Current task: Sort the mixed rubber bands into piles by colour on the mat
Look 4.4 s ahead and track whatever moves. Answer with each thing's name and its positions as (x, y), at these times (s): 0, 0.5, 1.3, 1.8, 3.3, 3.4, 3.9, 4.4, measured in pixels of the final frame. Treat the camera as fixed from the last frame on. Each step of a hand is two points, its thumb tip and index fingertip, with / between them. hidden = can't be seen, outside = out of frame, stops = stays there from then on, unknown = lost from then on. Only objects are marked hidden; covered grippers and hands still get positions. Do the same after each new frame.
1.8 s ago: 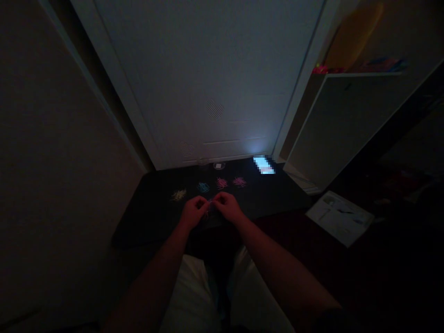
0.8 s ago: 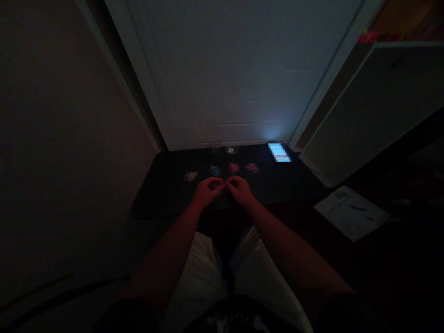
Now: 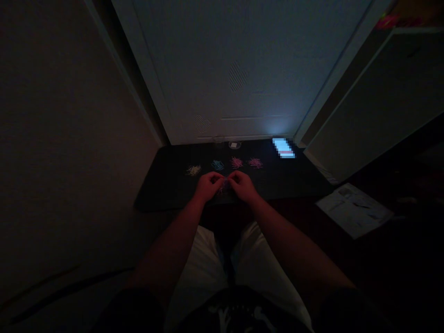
pink-purple rubber band: (227, 178) (226, 178) (225, 179) (228, 177) (239, 177) stops
left hand: (223, 180)/(223, 179) (223, 180)/(222, 179) (223, 181)/(222, 182) (220, 178)/(221, 178) (194, 184)/(195, 181) (200, 188)/(201, 184) (211, 190)/(209, 185) (211, 185)/(210, 186)
right hand: (229, 180)/(229, 181) (229, 181)/(229, 181) (228, 181)/(228, 182) (230, 179)/(229, 179) (241, 178)/(240, 180) (240, 182)/(238, 183) (239, 184)/(238, 180) (239, 180)/(237, 182)

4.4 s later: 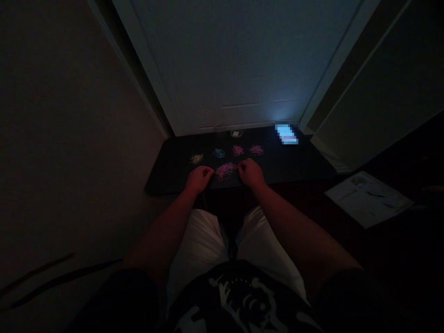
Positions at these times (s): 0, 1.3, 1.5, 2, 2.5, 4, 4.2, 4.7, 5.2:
pink-purple rubber band: (237, 166) (237, 165) (237, 166) (232, 165) (223, 166) stops
left hand: (213, 172)/(212, 173) (211, 169)/(213, 171) (211, 169)/(212, 171) (217, 167)/(218, 170) (221, 166)/(221, 169) (223, 168)/(223, 168) stops
right hand: (240, 167)/(238, 169) (241, 166)/(239, 166) (242, 166)/(240, 166) (233, 168)/(232, 166) (225, 167)/(223, 168) (230, 168)/(226, 165) (227, 169)/(226, 168) stops

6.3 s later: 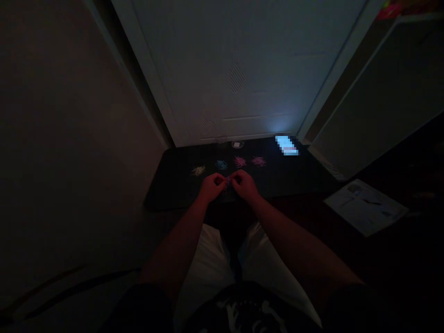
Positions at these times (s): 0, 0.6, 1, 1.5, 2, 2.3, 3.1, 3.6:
pink-purple rubber band: (229, 178) (230, 178) (229, 178) (227, 178) (228, 178) (229, 178) (262, 162) (264, 165)
right hand: (233, 180)/(231, 180) (232, 180)/(232, 181) (232, 181)/(231, 181) (232, 180)/(231, 181) (232, 181)/(232, 181) (235, 179)/(234, 180) (264, 164)/(264, 164) (266, 167)/(264, 166)

